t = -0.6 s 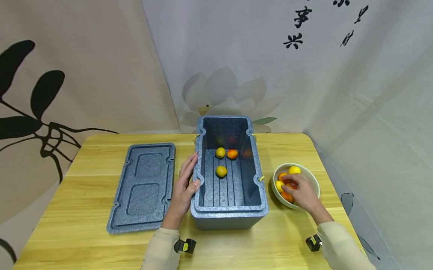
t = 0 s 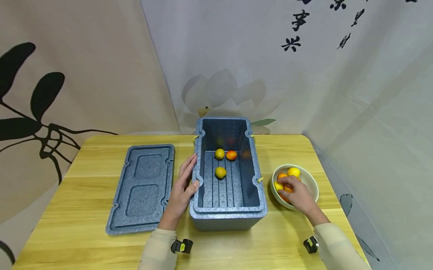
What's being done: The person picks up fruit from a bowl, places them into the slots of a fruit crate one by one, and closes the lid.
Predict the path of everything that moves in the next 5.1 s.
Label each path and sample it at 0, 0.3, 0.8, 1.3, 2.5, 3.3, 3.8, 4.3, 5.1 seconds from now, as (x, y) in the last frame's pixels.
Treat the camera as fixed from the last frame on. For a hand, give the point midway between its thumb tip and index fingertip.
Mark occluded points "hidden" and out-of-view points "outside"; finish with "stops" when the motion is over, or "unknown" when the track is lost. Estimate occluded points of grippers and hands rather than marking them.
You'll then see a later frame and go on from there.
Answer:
yellow citrus fruit: (279, 186) (278, 186) (279, 187) (279, 185) (288, 159) (277, 137) (269, 126) (256, 118) (231, 120)
right hand: (274, 186) (273, 187) (273, 187) (272, 185) (283, 159) (273, 138) (266, 127) (251, 118) (225, 120)

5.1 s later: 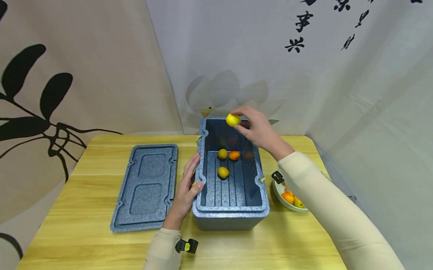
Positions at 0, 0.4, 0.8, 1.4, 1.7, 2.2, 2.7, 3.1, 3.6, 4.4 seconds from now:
yellow citrus fruit: (233, 120) (228, 121) (227, 161) stops
right hand: (228, 121) (223, 123) (225, 125) (243, 126) (255, 128) (272, 137) (278, 145) (286, 156) (291, 165) (291, 173)

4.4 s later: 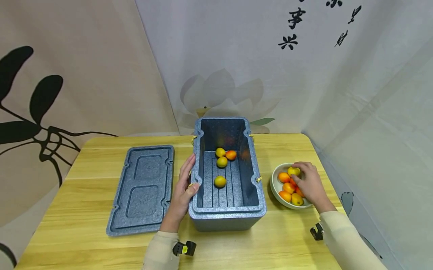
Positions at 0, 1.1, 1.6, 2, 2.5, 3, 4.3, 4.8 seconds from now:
yellow citrus fruit: (294, 172) (289, 174) (288, 173) (290, 169) (290, 163) (286, 155) (260, 128) (247, 124)
right hand: (288, 171) (283, 175) (283, 173) (285, 170) (285, 163) (281, 155) (255, 128) (242, 125)

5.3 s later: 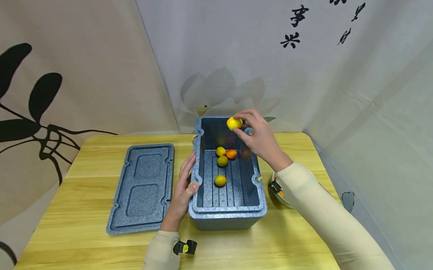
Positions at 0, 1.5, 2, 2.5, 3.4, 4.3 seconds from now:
yellow citrus fruit: (234, 123) (221, 173) stops
right hand: (230, 125) (238, 129) (259, 132) (280, 141) (283, 170) (277, 178)

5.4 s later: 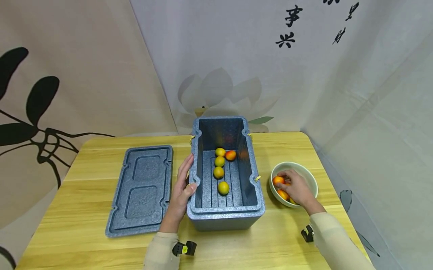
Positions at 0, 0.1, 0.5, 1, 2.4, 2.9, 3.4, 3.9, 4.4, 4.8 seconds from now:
orange tangerine: (278, 181) (278, 181) (278, 180) (281, 173) (281, 148) (274, 133) (267, 127) (254, 125) (240, 120) (233, 116)
right hand: (273, 180) (273, 180) (273, 180) (276, 174) (277, 147) (270, 134) (262, 128) (250, 125) (235, 121) (226, 118)

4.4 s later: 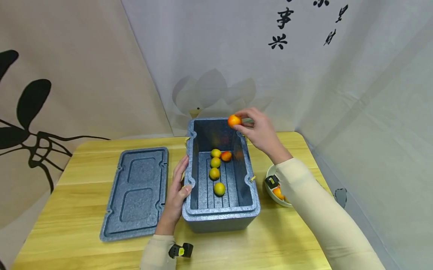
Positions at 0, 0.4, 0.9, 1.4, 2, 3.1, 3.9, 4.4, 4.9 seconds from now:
orange tangerine: (234, 121) (227, 117) (220, 121) (203, 154) stops
right hand: (230, 122) (221, 119) (214, 122) (216, 124) (229, 121) (279, 142) (288, 171) (286, 176) (284, 177)

